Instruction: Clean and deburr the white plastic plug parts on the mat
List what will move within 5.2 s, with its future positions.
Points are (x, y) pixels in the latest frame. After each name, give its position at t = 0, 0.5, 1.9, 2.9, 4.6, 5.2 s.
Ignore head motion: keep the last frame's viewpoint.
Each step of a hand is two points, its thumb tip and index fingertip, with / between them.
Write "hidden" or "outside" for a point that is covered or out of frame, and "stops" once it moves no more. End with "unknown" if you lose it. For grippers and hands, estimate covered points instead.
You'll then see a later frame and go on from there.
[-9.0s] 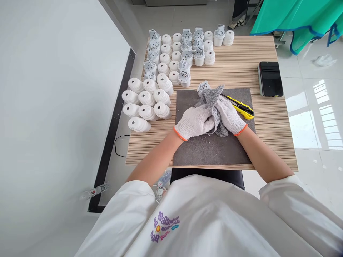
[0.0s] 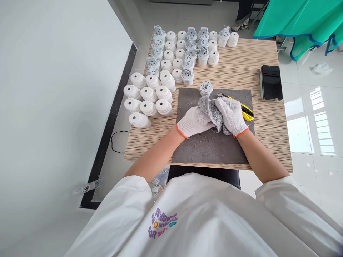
grey cleaning cloth: (213, 111) (217, 106) (223, 106) (211, 116) stops
left hand: (212, 122)/(216, 111) (221, 123)/(220, 120) (207, 86)/(207, 107) (204, 91)/(200, 102) (206, 101)/(207, 102) (207, 103)/(205, 104)
right hand: (213, 98)/(216, 110) (220, 91)/(225, 109) (211, 104)/(211, 103) (211, 105)/(214, 114) (208, 103)/(216, 111) (206, 105)/(216, 110)

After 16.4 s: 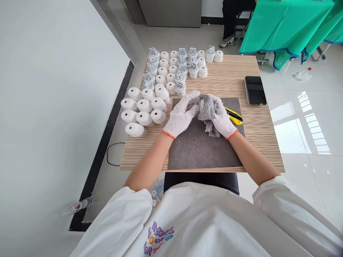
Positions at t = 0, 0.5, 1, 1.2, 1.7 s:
left hand: (200, 105)/(199, 94) (196, 100)/(198, 101) (195, 101)/(198, 100) (195, 100)/(198, 99) (199, 103)/(201, 98)
right hand: (202, 109)/(204, 97) (202, 117)/(202, 103) (200, 113)/(202, 100) (202, 117)/(202, 102) (204, 108)/(205, 97)

